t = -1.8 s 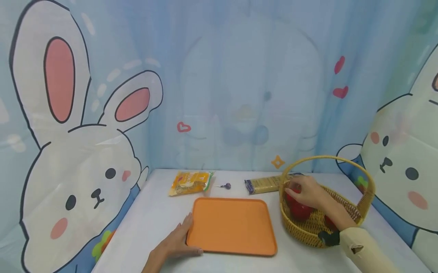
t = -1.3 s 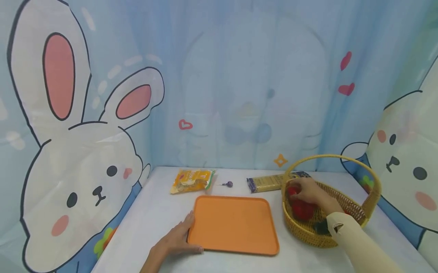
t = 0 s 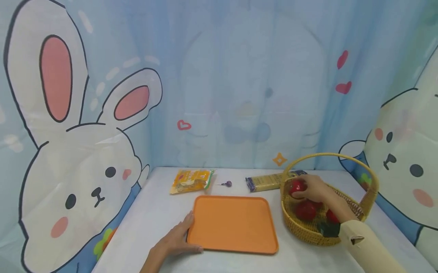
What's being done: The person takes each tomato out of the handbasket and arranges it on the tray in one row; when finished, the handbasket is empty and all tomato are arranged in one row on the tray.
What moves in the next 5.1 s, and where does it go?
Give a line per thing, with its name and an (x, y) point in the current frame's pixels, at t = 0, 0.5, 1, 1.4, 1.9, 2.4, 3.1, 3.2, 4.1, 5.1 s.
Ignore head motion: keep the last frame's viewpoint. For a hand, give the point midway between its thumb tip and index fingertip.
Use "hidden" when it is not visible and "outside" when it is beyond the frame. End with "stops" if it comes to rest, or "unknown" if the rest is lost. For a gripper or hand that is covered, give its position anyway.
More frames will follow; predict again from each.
red tomato: (297, 188) (297, 194) (279, 199) (255, 201) (221, 210) (205, 216) (202, 214) stops
right hand: (304, 186) (304, 192) (287, 194) (264, 196) (232, 205) (218, 211) (214, 208) (214, 208) (293, 187) (321, 193)

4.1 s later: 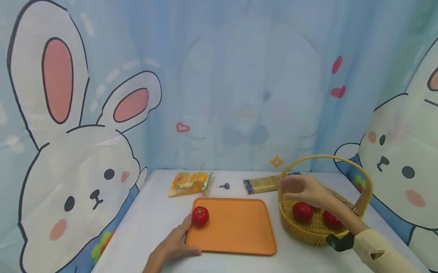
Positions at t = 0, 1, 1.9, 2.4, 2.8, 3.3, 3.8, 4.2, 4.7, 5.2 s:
red tomato: hidden (311, 198) (311, 190) (303, 193) (277, 193) (237, 199) (223, 211) (220, 216) stops
right hand: (290, 188) (318, 194) (319, 185) (309, 187) (285, 188) (246, 194) (232, 205) (230, 209) (230, 211) (248, 205)

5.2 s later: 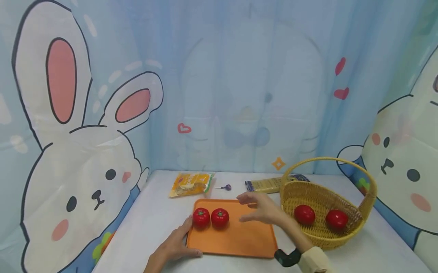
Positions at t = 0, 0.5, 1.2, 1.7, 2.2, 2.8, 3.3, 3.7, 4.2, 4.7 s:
red tomato: (305, 215) (305, 215) (305, 215) (301, 210) (298, 202) (292, 199) (264, 209) (245, 213) (239, 218) (238, 217)
right hand: (249, 207) (307, 194) (314, 204) (309, 204) (305, 199) (295, 197) (267, 207) (250, 212) (246, 216) (244, 215)

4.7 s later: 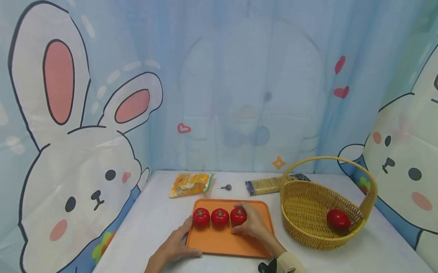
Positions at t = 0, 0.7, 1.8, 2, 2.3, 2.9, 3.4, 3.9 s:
red tomato: (338, 220) hidden (338, 220) (329, 216) (303, 206) (296, 207) (288, 210) hidden
right hand: (244, 215) (278, 209) (339, 214) (327, 208) (308, 201) (305, 200) (298, 205) unknown

